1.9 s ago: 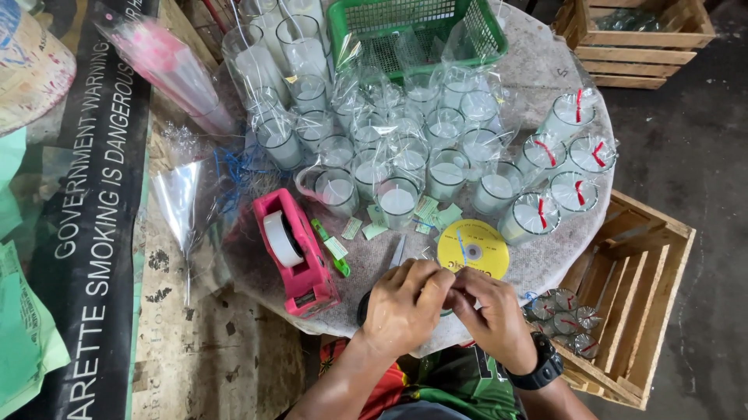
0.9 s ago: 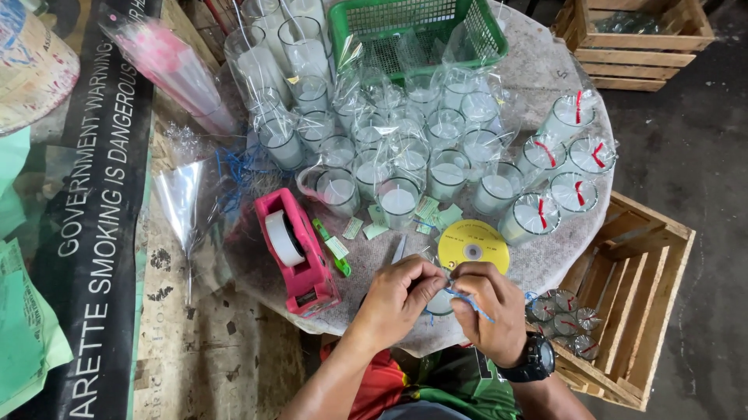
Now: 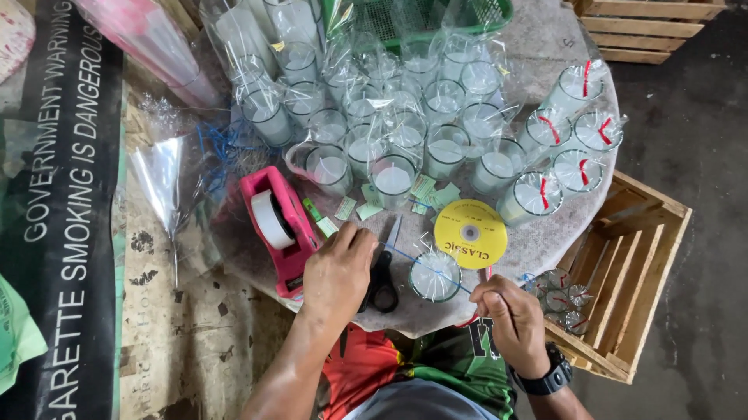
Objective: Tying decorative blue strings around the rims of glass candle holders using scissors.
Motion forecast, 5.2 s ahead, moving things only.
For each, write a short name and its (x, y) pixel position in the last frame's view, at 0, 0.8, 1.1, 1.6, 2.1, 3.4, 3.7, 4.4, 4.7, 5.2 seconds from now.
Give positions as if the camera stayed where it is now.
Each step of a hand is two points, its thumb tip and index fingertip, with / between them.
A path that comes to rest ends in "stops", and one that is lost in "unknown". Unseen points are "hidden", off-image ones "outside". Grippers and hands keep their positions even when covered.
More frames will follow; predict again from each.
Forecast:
black-handled scissors: (383, 271) (380, 308) (357, 348) (382, 374) (435, 322) (398, 238) stops
cellophane-wrapped glass candle: (435, 276) (415, 273) (419, 270) (426, 266) stops
blue string: (463, 288) (416, 281) (400, 278) (458, 287) (508, 290) (526, 278) stops
red ribbon: (483, 280) (483, 280) (483, 280) (483, 280) (483, 280) (486, 318) (471, 343) (436, 294) (420, 213) (450, 279)
left hand: (373, 238)/(363, 252) (379, 337)/(369, 294) (368, 380)/(370, 343) (377, 413)/(399, 397) (432, 368)/(446, 341) (472, 348)/(469, 313) (466, 357)/(465, 315) (424, 278)/(418, 280) (405, 218)/(397, 217) (437, 281)/(434, 276)
right hand: (493, 293)/(475, 303) (399, 297)/(401, 262) (400, 288)/(410, 272) (455, 292)/(454, 291) (516, 293)/(492, 294) (465, 386)/(468, 388) (487, 370)/(484, 364) (458, 268)/(462, 269) (439, 201)/(443, 199) (462, 279)/(464, 277)

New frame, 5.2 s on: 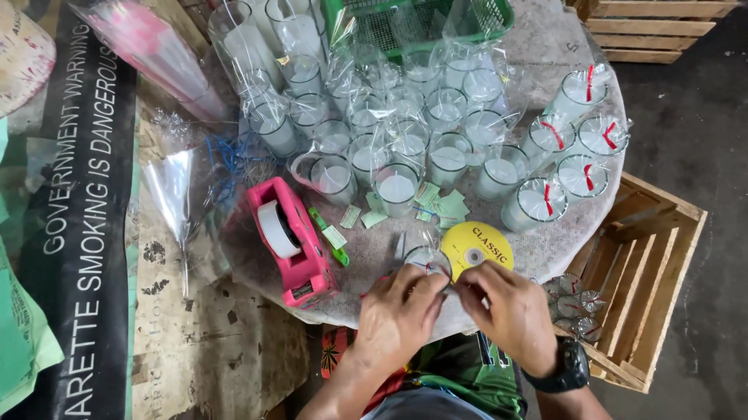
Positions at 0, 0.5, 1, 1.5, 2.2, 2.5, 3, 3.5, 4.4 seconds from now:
red ribbon: (450, 287) (438, 277) (434, 281) (433, 272) (428, 275) (428, 272) (423, 274) (426, 281) (428, 268)
left hand: (439, 288)/(436, 283) (431, 281)/(432, 280) (430, 275)/(431, 273) (427, 263)/(422, 261) (421, 270)/(418, 272) (412, 287)/(403, 295) (416, 299)/(405, 304) (426, 304)/(413, 317) (433, 399)/(444, 392)
right hand: (465, 285)/(467, 283) (449, 271)/(426, 246) (444, 274)/(441, 269) (444, 266)/(437, 264) (440, 270)/(437, 271) (444, 262)/(443, 262) (432, 290)/(435, 236) (423, 257)/(420, 253) (415, 288)/(432, 228)

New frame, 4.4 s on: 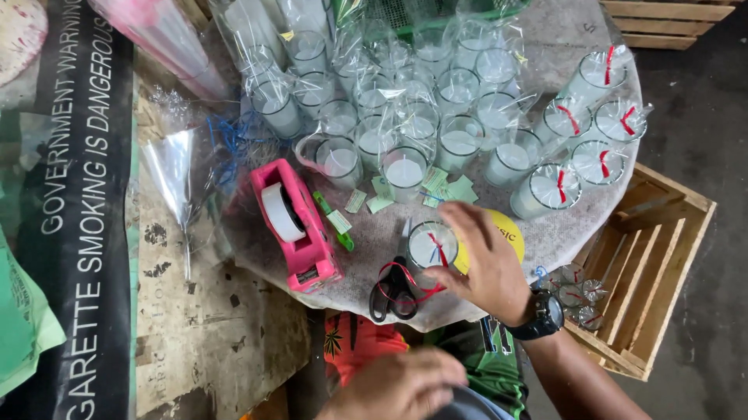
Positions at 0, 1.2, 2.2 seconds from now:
black-handled scissors: (396, 278) (370, 308) (438, 299)
red ribbon: (438, 254) (471, 262) (488, 308)
left hand: (441, 385)/(452, 378) (371, 344)/(366, 303) (439, 340)/(423, 310)
right hand: (425, 274)/(444, 213) (519, 280)/(508, 255) (498, 281)/(497, 275)

